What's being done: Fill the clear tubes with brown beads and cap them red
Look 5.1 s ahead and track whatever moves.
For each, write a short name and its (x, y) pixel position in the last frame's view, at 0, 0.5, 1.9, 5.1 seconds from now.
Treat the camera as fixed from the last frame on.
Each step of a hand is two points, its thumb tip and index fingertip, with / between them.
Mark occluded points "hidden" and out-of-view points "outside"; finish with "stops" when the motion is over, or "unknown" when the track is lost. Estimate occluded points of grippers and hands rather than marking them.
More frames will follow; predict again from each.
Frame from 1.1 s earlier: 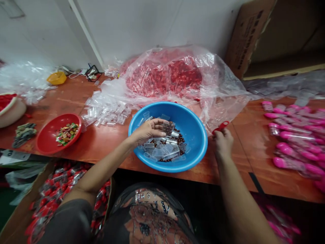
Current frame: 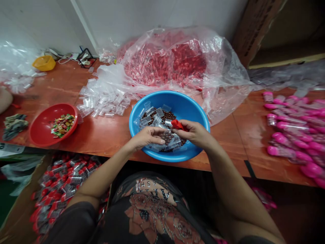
clear plastic tube: (167, 136) (168, 134) (167, 147) hidden
red plastic cap: (177, 125) (175, 128) (170, 137) hidden
left hand: (166, 144)/(170, 132) (169, 140)/(171, 129) (162, 126)/(175, 130) (73, 171)/(74, 171)
right hand: (172, 130)/(174, 131) (174, 134)/(169, 121) (172, 141)/(174, 129) (199, 179)/(192, 175)

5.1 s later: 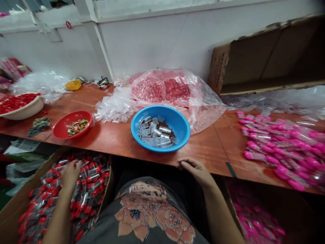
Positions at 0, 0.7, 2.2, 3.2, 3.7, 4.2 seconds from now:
clear plastic tube: hidden hidden (171, 129) (170, 121) (170, 123) (170, 125)
left hand: (81, 160)/(81, 163) (160, 124)/(161, 122) (169, 130)/(172, 128) (168, 125)/(171, 119) (168, 125)/(172, 121) (169, 129)/(174, 123)

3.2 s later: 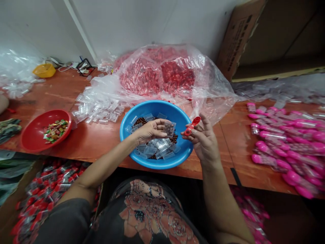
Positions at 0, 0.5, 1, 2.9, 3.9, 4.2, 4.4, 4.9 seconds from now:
clear plastic tube: (169, 128) (169, 132) (170, 135) (150, 135) (160, 142) stops
red plastic cap: (191, 126) (192, 127) (185, 128) (158, 127) (167, 136) (167, 136) (162, 136) (163, 137)
left hand: (167, 136)/(170, 124) (166, 135)/(172, 127) (168, 141)/(174, 131) (147, 120)/(162, 122) (156, 122)/(173, 132) (155, 120)/(174, 126) (155, 121)/(172, 125) (156, 121)/(175, 128)
right hand: (191, 129)/(198, 115) (189, 127)/(198, 122) (182, 126)/(187, 125) (169, 134)/(170, 137) (163, 132)/(159, 127) (167, 129)/(163, 121) (165, 138)/(159, 138) (163, 134)/(162, 125)

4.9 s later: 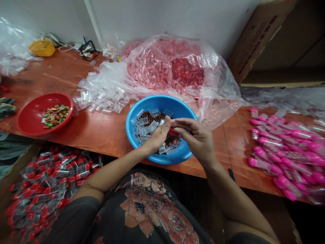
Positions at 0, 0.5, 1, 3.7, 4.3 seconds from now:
clear plastic tube: (170, 139) (160, 135) (170, 140) hidden hidden
red plastic cap: (174, 132) (169, 128) (174, 132) hidden hidden
clear plastic tube: hidden hidden hidden (174, 124) (179, 115)
left hand: (169, 115)/(185, 125) (165, 119)/(176, 117) (170, 116)/(177, 138) (177, 126)/(177, 124) (178, 119)/(178, 113)
right hand: (176, 129)/(176, 120) (175, 131)/(173, 127) (162, 146)/(172, 124) (189, 112)/(188, 114) (203, 114)/(205, 112)

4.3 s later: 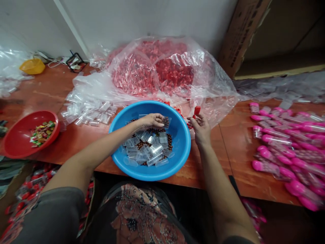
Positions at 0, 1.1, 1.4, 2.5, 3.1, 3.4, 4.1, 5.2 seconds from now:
clear plastic tube: (165, 122) (161, 135) (154, 142) (148, 149) (153, 146) (152, 147) (151, 148) (150, 158)
red plastic cap: (196, 113) (173, 128) (173, 133) (152, 148) (164, 138) (160, 143) (160, 142) (154, 146)
left hand: (165, 127)/(164, 120) (160, 142)/(166, 131) (154, 146)/(161, 135) (156, 157)/(161, 147) (152, 152)/(158, 146) (153, 154)/(160, 145) (154, 153)/(159, 145) (141, 136)/(163, 147)
right hand: (191, 118)/(195, 115) (173, 130)/(171, 122) (171, 132)/(168, 122) (158, 150)/(153, 143) (164, 145)/(162, 135) (162, 149)/(156, 141) (151, 160)/(155, 139) (143, 168)/(150, 143)

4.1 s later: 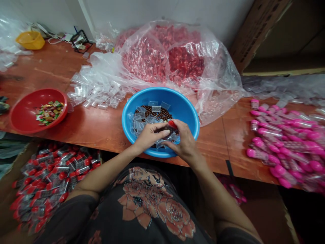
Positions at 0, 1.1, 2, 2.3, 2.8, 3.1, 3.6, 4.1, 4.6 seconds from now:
clear plastic tube: (165, 129) (164, 137) (118, 121) (106, 117) stops
red plastic cap: (173, 125) (167, 128) (122, 117) (111, 114) stops
clear plastic tube: hidden hidden hidden hidden (161, 118) (162, 118) (162, 115) (169, 118) (173, 107)
red plastic cap: hidden hidden hidden hidden (190, 102) (200, 102) (206, 115) (215, 126) (216, 124)
left hand: (171, 131)/(175, 125) (160, 115)/(177, 128) unknown
right hand: (164, 140)/(172, 119) (158, 145)/(167, 123) (199, 117)/(201, 111) (194, 108)/(190, 105) (188, 104)/(187, 101) (199, 107)/(201, 102) (204, 121)/(208, 116) (207, 126)/(219, 121) (211, 122)/(224, 117)

